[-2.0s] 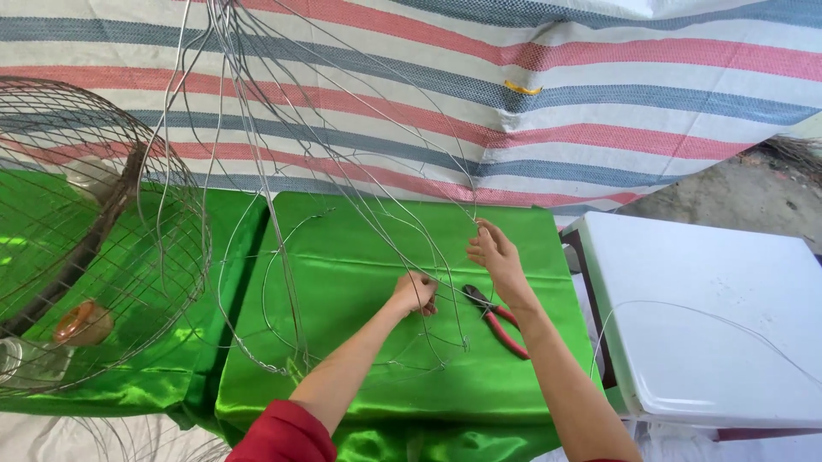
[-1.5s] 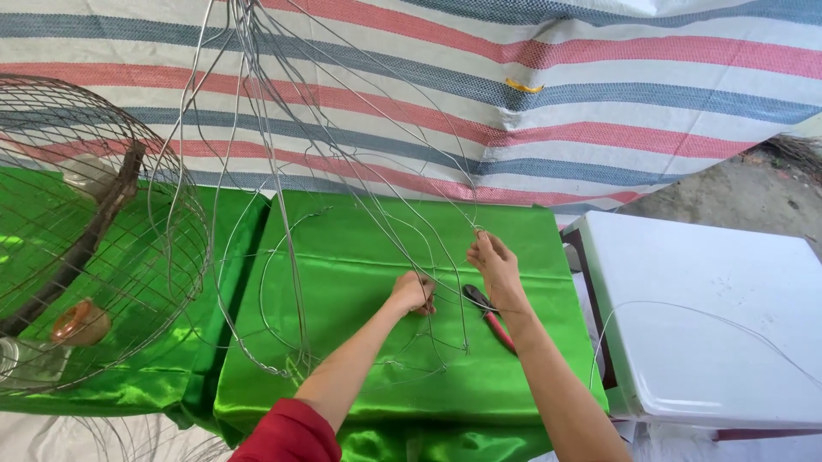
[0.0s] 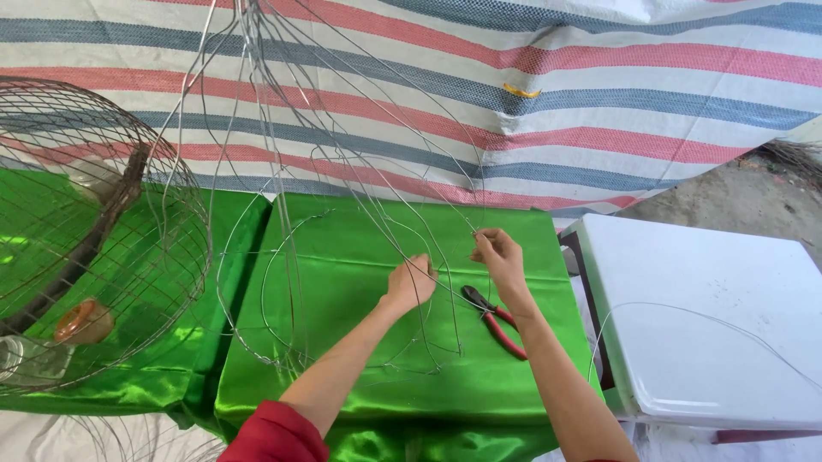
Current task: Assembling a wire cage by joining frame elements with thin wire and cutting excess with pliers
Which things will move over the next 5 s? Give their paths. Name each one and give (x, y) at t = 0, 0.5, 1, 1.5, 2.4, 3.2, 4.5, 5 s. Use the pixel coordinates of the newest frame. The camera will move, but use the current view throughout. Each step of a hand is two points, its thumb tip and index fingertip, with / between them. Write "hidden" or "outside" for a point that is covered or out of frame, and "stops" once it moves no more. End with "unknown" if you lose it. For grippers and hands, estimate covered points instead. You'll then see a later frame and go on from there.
unfinished silver wire cage frame: (331, 212) (317, 208) (319, 206) (307, 210) (312, 208) (324, 207) (335, 214) (326, 214)
left hand: (433, 275)/(431, 276) (468, 223)/(473, 228) (469, 224)/(471, 227) (475, 220)/(482, 220) (483, 218)/(486, 228) (486, 229)/(486, 237) (483, 253)/(492, 242) (476, 252)/(478, 242)
right hand: (478, 237)/(474, 235) (483, 234)/(476, 222) (483, 244)/(477, 232) (500, 240)/(481, 226) (503, 230)/(494, 243) (477, 264)/(479, 259) (505, 259)/(502, 259) (485, 253)/(475, 237)

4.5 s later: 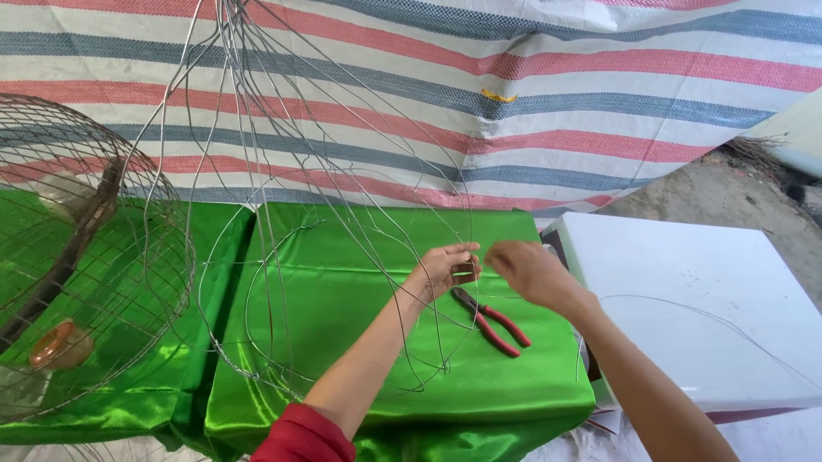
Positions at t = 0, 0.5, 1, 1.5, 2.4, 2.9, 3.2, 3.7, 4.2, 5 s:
unfinished silver wire cage frame: (321, 225) (312, 225) (321, 225) (336, 220) (339, 220) (325, 220) (329, 224) (327, 224) (321, 221) (318, 219)
left hand: (470, 257)/(478, 245) (463, 256)/(465, 246) (466, 265)/(463, 249) (449, 263)/(449, 252) (449, 254)/(445, 251) (444, 251)/(450, 263) (447, 254)/(452, 269) (448, 259)/(452, 263) (454, 266)/(462, 269) (457, 287)/(457, 259)
right hand: (493, 262)/(489, 263) (473, 257)/(462, 242) (462, 253)/(452, 243) (470, 248)/(473, 227) (475, 260)/(469, 251) (470, 263)/(462, 249) (471, 262)/(458, 251) (470, 265)/(457, 259) (477, 260)/(465, 260) (525, 243)/(506, 228)

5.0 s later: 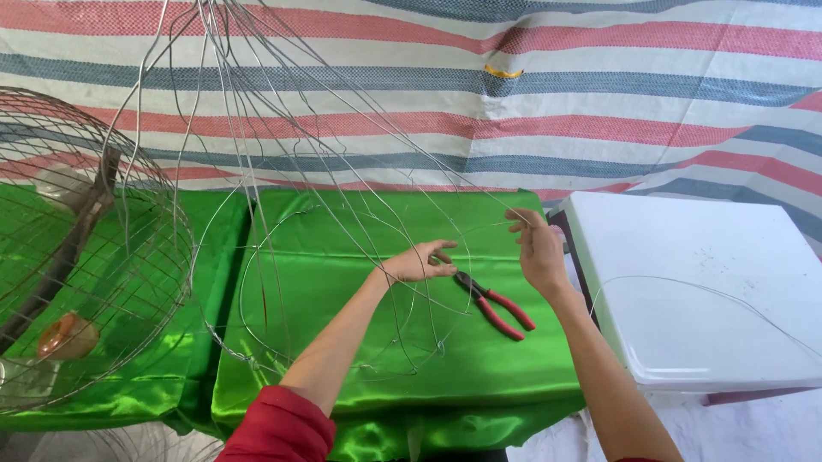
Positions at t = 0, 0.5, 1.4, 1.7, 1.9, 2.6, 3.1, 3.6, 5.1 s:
unfinished silver wire cage frame: (315, 205) (316, 208) (324, 207) (324, 207) (324, 207) (324, 207) (303, 206) (322, 181) (307, 195)
long bent wire strand: (430, 157) (444, 159) (481, 112) (479, 113) (476, 110) (454, 116) (456, 107) (446, 114) (426, 140)
left hand: (458, 272)/(458, 244) (448, 266)/(453, 237) (377, 329)/(394, 333) (513, 336)/(514, 339) (546, 174)/(543, 183) (527, 183)/(514, 196) (529, 190)/(528, 198) (506, 204)/(507, 211) (511, 259)/(519, 256)
right hand: (526, 227)/(507, 211) (552, 228)/(531, 219) (551, 201)/(548, 192) (551, 198)/(540, 190) (556, 193)/(543, 185) (538, 223)/(526, 209) (546, 228)/(524, 238) (537, 238)/(512, 241) (497, 249)/(489, 241)

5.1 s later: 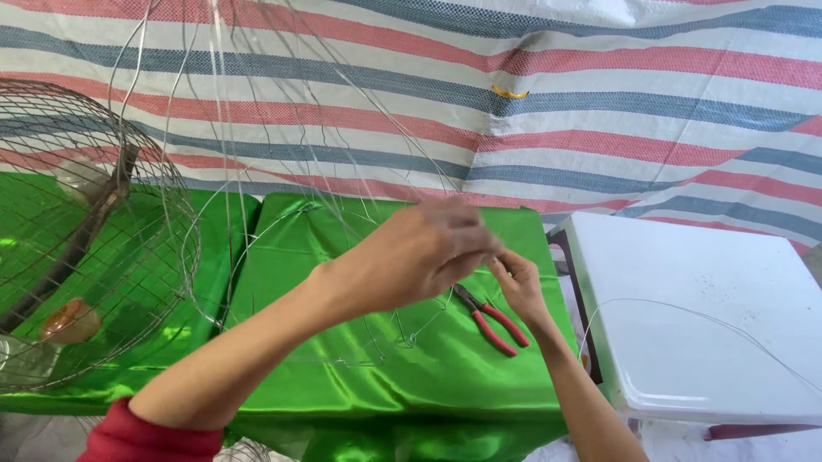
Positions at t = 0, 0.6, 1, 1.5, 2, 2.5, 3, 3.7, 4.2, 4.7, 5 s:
unfinished silver wire cage frame: (302, 193) (307, 198) (307, 198) (296, 184) (291, 182) (295, 184) (293, 186) (289, 185) (289, 184) (286, 188) (282, 188)
long bent wire strand: (417, 148) (417, 150) (432, 119) (414, 122) (412, 118) (417, 124) (414, 120) (410, 114) stops
left hand: (484, 259)/(492, 256) (337, 316)/(339, 317) (401, 350)/(403, 297) (365, 267)/(388, 279) (358, 257)/(384, 266) (379, 317)/(385, 262) (387, 270)/(393, 268) (419, 257)/(433, 260) (431, 263)/(449, 275) (437, 262)/(461, 290) (435, 255)/(439, 289)
right hand: (487, 258)/(479, 250) (467, 238)/(451, 237) (475, 221)/(459, 224) (448, 211)/(452, 202) (442, 216)/(453, 191) (445, 220)/(454, 189) (442, 215)/(454, 186) (441, 205)/(455, 181) (438, 208)/(452, 186) (439, 202)/(452, 184) (440, 200)/(454, 180)

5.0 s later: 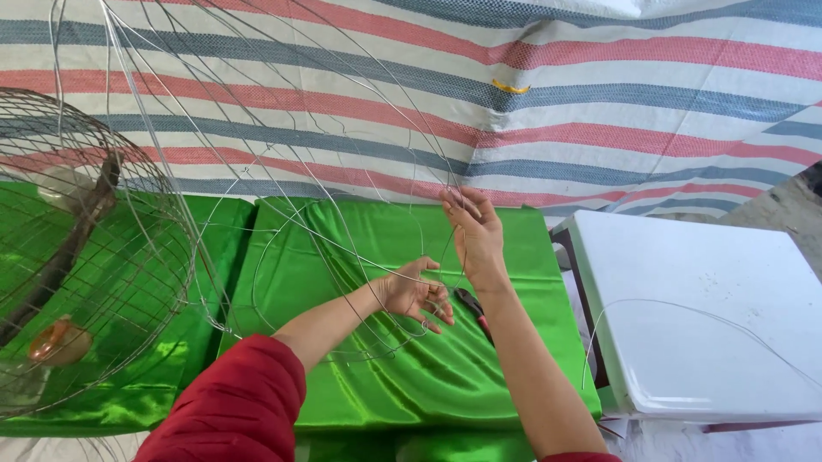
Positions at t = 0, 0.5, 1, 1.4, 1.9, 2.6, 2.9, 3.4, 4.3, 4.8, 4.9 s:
unfinished silver wire cage frame: (280, 199) (280, 196) (288, 196) (291, 191) (291, 188) (297, 193) (318, 197) (324, 208) (304, 196) (318, 203) (314, 199)
long bent wire strand: (417, 115) (423, 117) (430, 114) (433, 118) (429, 106) (427, 106) (430, 96) (430, 96) hidden hidden hidden
left hand: (441, 264)/(446, 299) (422, 267)/(428, 275) (423, 273)/(429, 273) (422, 266)/(427, 269) (422, 272)/(425, 281) (421, 278)/(428, 279) (421, 289)/(427, 289) (421, 302)/(426, 307) stops
right hand: (448, 209)/(461, 188) (453, 213)/(463, 190) (453, 220)/(461, 193) (454, 235)/(453, 212) (454, 231)/(453, 215) (464, 223)/(464, 214) (471, 161)/(471, 139) outside outside (305, 19)/outside (292, 12)/outside

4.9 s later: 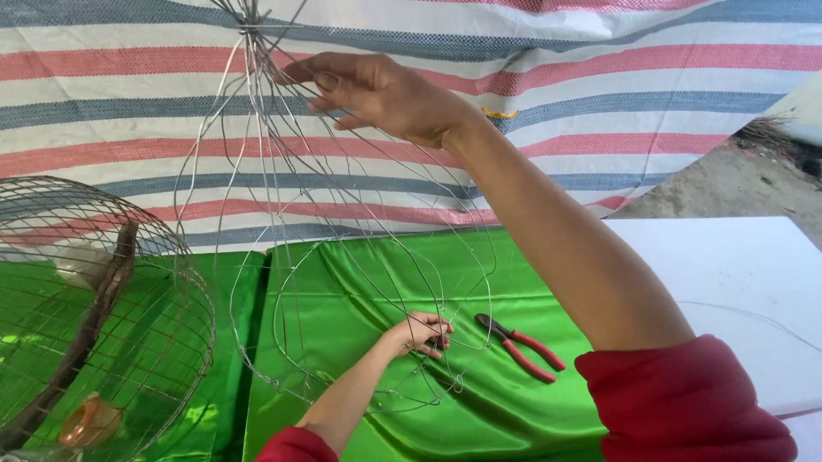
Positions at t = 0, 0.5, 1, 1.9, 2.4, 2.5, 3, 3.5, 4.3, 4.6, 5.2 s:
long bent wire strand: hidden hidden hidden (443, 182) (476, 169) (477, 168) (485, 184) (485, 199) (503, 272) (506, 263) (554, 193)
right hand: (318, 85)/(285, 72) (289, 69)/(267, 64) (288, 73)/(284, 82) (356, 106)/(323, 94) (438, 137)/(428, 116) (437, 128)/(420, 129) (317, 88)/(309, 72) (342, 105)/(289, 52) (316, 88)/(309, 56) (315, 83)/(336, 93) (514, 54)/(505, 83)

